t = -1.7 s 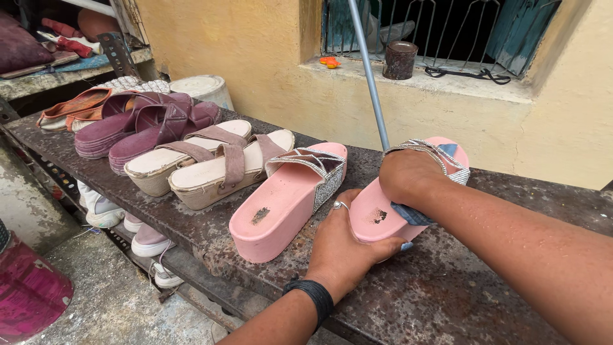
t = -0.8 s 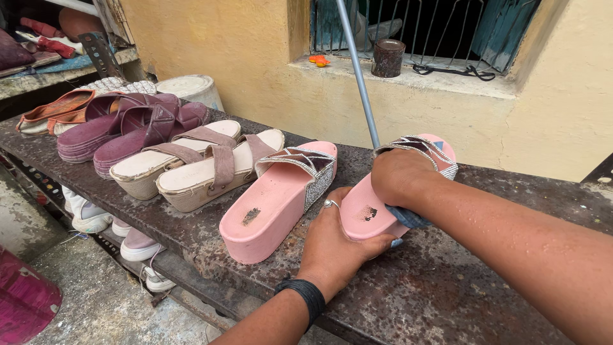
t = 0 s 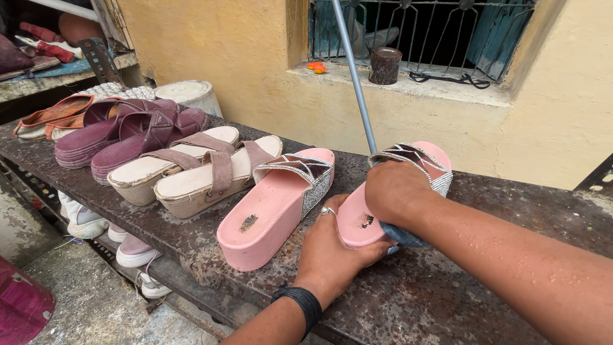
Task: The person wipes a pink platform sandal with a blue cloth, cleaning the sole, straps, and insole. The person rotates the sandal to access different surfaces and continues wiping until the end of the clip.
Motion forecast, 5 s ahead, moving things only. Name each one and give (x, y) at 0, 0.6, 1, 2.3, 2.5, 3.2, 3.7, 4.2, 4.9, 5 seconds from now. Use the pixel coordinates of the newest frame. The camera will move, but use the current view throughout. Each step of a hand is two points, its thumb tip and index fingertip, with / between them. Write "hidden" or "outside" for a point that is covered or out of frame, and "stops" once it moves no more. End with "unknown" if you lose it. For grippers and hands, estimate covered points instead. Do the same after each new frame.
pink platform sandal: (397, 195) (394, 194) (402, 190) (379, 175) (384, 186) (401, 198) (394, 203) (400, 196) (385, 209) (373, 217)
blue cloth: (400, 233) (402, 239) (402, 212) (389, 171) (433, 130) (325, 189) (443, 115) (462, 159) (429, 148) (410, 206)
left hand: (388, 247)/(352, 199) (387, 247)/(352, 200) (363, 231)/(343, 203) (334, 165)/(354, 168) (357, 175)/(348, 168) (328, 223)/(314, 218) (366, 226)/(347, 178) (405, 202)/(372, 191) (380, 176)/(351, 184) (367, 188)/(349, 183)
right hand: (379, 191)/(381, 188) (373, 189)/(377, 185) (343, 212)/(352, 194) (394, 143)/(383, 125) (460, 80)/(453, 68) (318, 223)/(313, 201) (427, 55)/(418, 52) (458, 124)/(453, 125) (442, 94)/(437, 99) (386, 153)/(388, 156)

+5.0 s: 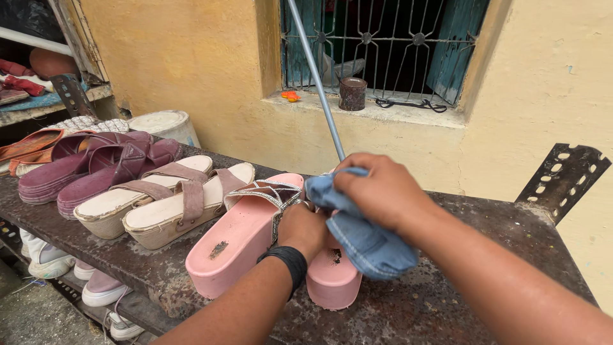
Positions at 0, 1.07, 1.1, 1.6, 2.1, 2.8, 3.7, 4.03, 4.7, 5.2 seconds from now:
pink platform sandal: (337, 240) (337, 239) (334, 238) (329, 236) (329, 235) (323, 235) (324, 237) (328, 247) (328, 240) (326, 240)
blue cloth: (362, 228) (358, 250) (357, 254) (335, 175) (354, 250) (353, 264) (342, 175) (357, 263) (359, 263) (357, 250)
left hand: (329, 212)/(315, 208) (307, 210)/(310, 192) (305, 208)/(308, 192) (302, 212)/(304, 194) (299, 200)/(302, 193) (303, 197)/(304, 183) (315, 200)/(304, 183) (322, 194)/(314, 180) (311, 185)/(314, 184) (308, 185)/(318, 184)
right hand: (339, 181)/(343, 184) (324, 204)/(337, 210) (321, 206)/(334, 211) (316, 204)/(327, 210) (315, 208)/(328, 211) (311, 218)/(324, 217) (315, 215)/(326, 217) (317, 228)/(326, 220) (313, 228)/(318, 215) (312, 220)/(319, 212)

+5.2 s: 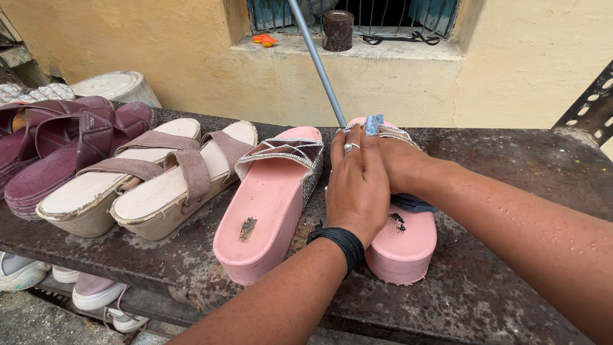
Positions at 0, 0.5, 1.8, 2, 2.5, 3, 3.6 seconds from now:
blue cloth: (412, 203) (422, 211) (436, 215) (423, 207) (441, 231) (428, 210) (416, 205)
left hand: (367, 128)/(360, 129) (369, 129)/(365, 140) (375, 133)/(351, 135) (376, 134)/(346, 135) (375, 145)/(342, 142) (378, 147)/(344, 146) (378, 149)/(349, 137)
right hand: (352, 176)/(354, 165) (354, 185)/(354, 176) (362, 189)/(358, 182) (355, 185)/(357, 180) (363, 187)/(359, 183) (360, 184)/(365, 180) (354, 174)/(367, 171)

